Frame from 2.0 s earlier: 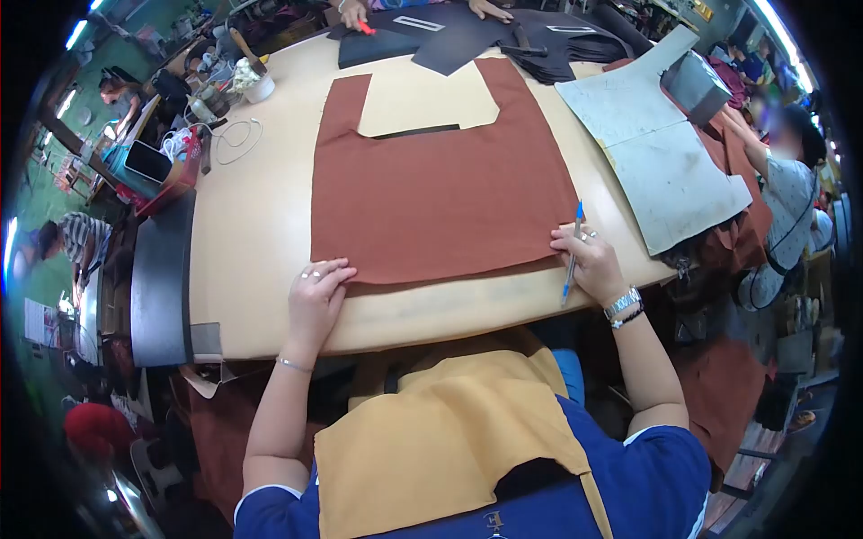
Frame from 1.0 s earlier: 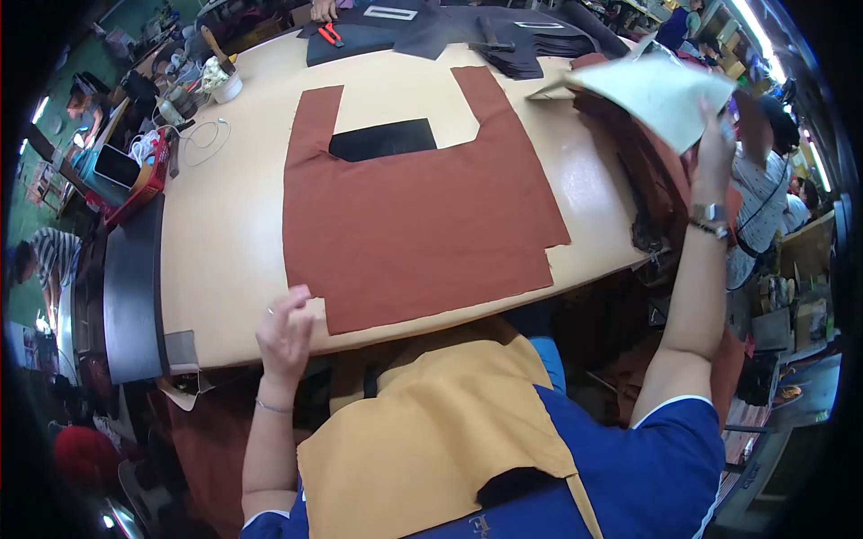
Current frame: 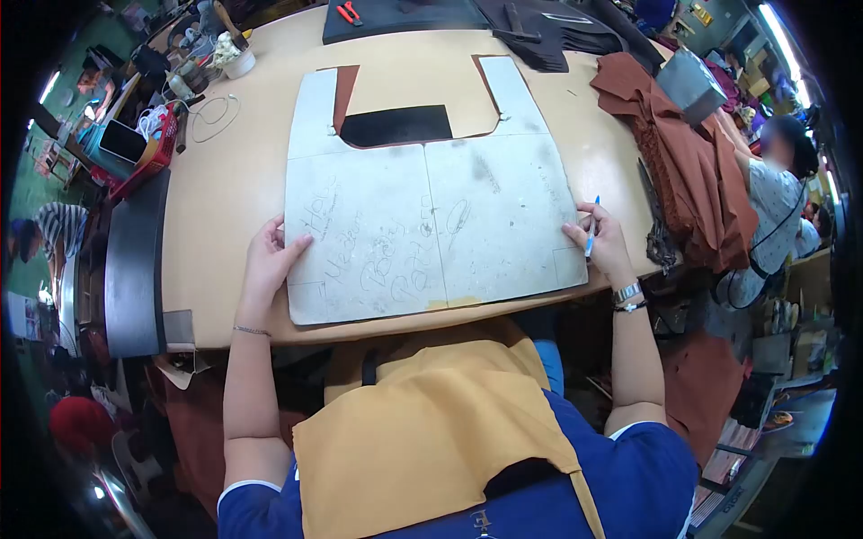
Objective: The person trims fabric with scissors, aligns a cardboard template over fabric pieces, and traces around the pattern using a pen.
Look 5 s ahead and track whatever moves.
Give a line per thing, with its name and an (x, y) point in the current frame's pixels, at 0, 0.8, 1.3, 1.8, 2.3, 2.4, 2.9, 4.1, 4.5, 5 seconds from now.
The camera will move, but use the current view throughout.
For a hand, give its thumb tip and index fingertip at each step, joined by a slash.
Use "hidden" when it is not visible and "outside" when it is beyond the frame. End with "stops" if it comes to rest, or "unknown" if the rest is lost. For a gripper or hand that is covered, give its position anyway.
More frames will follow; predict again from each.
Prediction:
blue ballpoint pen: (592, 229) (586, 225) (595, 227) (595, 225) (607, 197) (583, 181) (479, 124) (433, 110) (372, 110) (367, 112)
left hand: (308, 235)/(292, 211) (312, 233)/(288, 208) (299, 226)/(290, 207) (300, 227)/(289, 209) (329, 198)/(318, 176) (364, 184)/(357, 158) (407, 174)/(404, 142) (383, 195)/(356, 150) stops
right hand: (565, 226)/(572, 206) (561, 225)/(571, 208) (573, 219)/(578, 207) (570, 220)/(577, 207) (606, 179)/(583, 176) (582, 160)/(556, 161) (453, 127)/(455, 128) (405, 115)/(404, 115) (349, 125)/(352, 124) (348, 126)/(351, 125)

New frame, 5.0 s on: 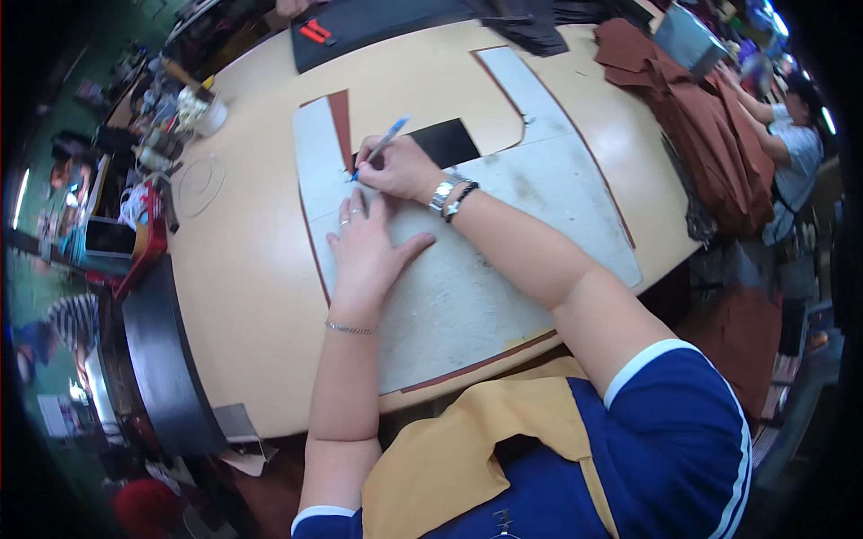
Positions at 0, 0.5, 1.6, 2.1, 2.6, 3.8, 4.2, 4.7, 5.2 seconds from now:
rust-brown U-shaped fabric piece: (340, 115) (340, 115) (340, 115) (340, 115) (453, 239) (316, 492) (311, 504) stops
pale cardboard pattern template: (479, 249) (479, 249) (488, 247) (495, 258) (641, 115) (657, 138) stops
blue ballpoint pen: (380, 147) (574, 108) (610, 154) (652, 179) (761, 215) (614, 232) (553, 258) (234, 466) hidden
left hand: (426, 241)/(380, 195) (427, 240)/(383, 194) (432, 255)/(390, 207) (386, 280)/(323, 252) (360, 270)/(304, 263) outside (288, 501)/(268, 504) (275, 461)/(264, 460) (219, 492)/(207, 490)
right hand: (363, 168)/(365, 165) (546, 106)/(544, 108) (591, 142)/(594, 139) (617, 175)/(610, 161) (747, 177)/(747, 164) (594, 219)/(586, 196) (526, 254)/(516, 254) (213, 470)/(228, 460) (231, 482)/(230, 470)

